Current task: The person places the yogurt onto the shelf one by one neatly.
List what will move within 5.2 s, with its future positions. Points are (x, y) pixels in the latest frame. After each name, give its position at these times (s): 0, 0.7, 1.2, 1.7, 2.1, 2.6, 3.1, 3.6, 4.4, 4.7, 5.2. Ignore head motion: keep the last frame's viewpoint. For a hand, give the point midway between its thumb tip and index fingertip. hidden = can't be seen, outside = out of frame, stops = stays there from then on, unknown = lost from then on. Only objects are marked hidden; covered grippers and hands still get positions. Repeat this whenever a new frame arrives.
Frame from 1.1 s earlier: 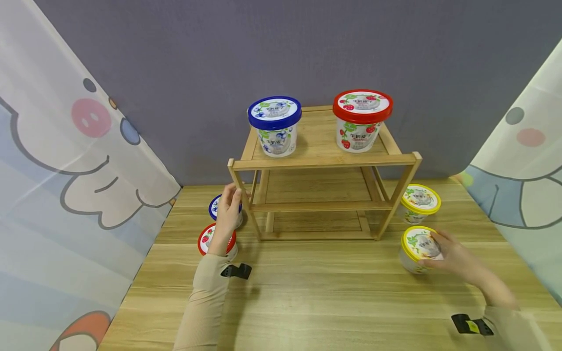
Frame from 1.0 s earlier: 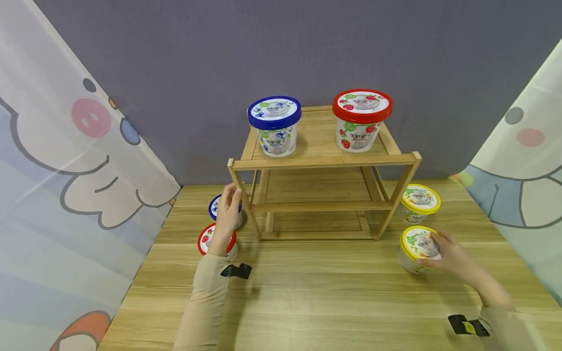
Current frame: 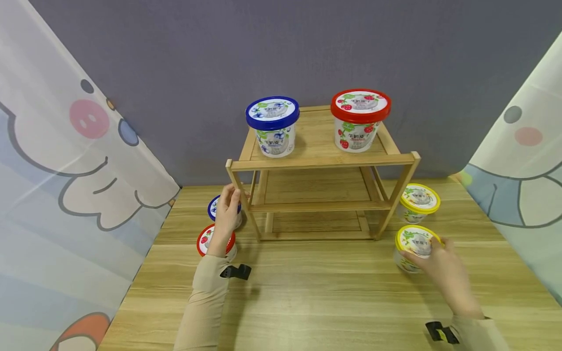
yogurt cup with yellow lid: (416, 249) (414, 248) (414, 248) (413, 248) (413, 248) (414, 247) (415, 248) (415, 247) (416, 247) (414, 247) (401, 243)
right hand: (424, 252) (425, 252) (426, 251) (425, 250) (424, 251) (423, 251) (424, 253) (426, 253) (426, 250) (424, 250) (409, 248)

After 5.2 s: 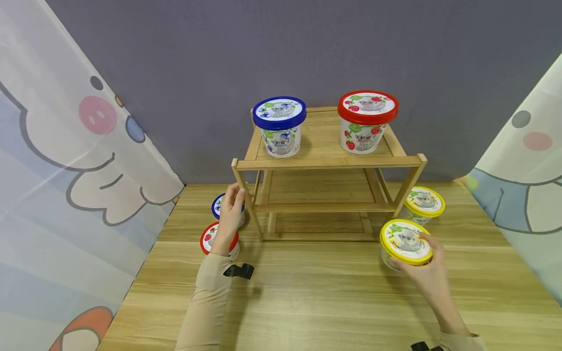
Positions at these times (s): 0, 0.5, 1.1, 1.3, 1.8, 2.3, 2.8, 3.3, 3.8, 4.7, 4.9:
yogurt cup with yellow lid: (405, 246) (384, 239) (350, 227) (341, 222) (320, 210) (302, 196) (294, 190) (288, 186) (286, 184) stops
right hand: (413, 251) (392, 244) (356, 231) (347, 225) (324, 210) (305, 194) (296, 184) (290, 174) (286, 172) stops

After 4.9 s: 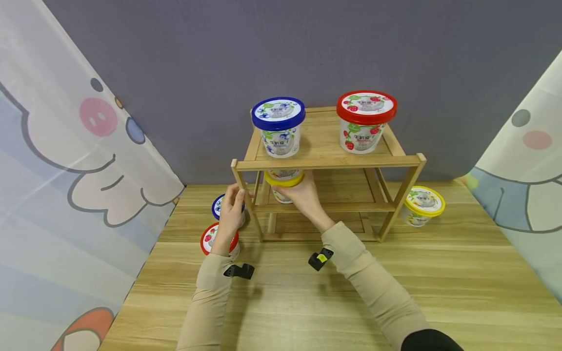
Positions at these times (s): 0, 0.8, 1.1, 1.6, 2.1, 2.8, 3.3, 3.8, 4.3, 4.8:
right hand: (283, 172) (283, 172) (286, 175) (304, 180) (316, 191) (362, 197) (399, 203) (432, 207) (440, 207) (442, 204)

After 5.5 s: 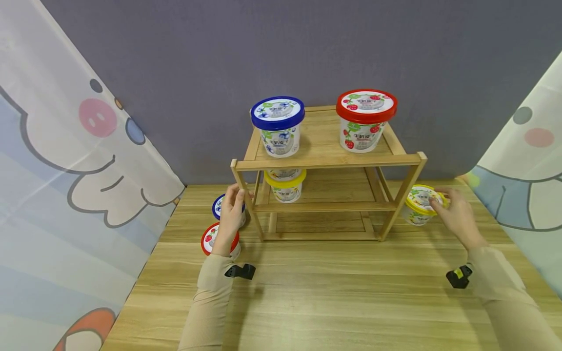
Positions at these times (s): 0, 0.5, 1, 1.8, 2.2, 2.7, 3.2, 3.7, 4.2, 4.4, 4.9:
right hand: (441, 196) (430, 195) (431, 199) stops

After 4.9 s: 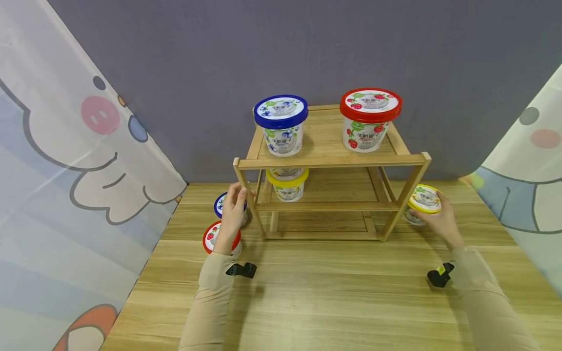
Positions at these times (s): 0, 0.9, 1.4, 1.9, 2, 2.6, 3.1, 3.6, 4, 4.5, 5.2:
yogurt cup with yellow lid: (423, 204) (430, 201) (434, 200) (443, 202) (445, 204) (453, 212) (456, 217) (440, 219) (411, 217) (388, 209) (371, 195)
right hand: (434, 201) (442, 198) (447, 197) (457, 199) (459, 201) (468, 210) (470, 217) (452, 221) (423, 217) (398, 206) (378, 190)

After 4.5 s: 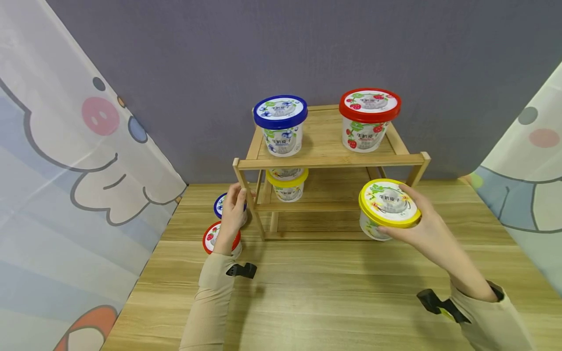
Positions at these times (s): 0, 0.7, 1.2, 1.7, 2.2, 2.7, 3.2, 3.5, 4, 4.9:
yogurt cup with yellow lid: (387, 209) (371, 195) (366, 189) (362, 184) stops
right hand: (398, 206) (377, 190) (371, 180) (364, 172) (360, 167) (359, 169) (361, 168) (362, 168) (364, 169) (385, 184)

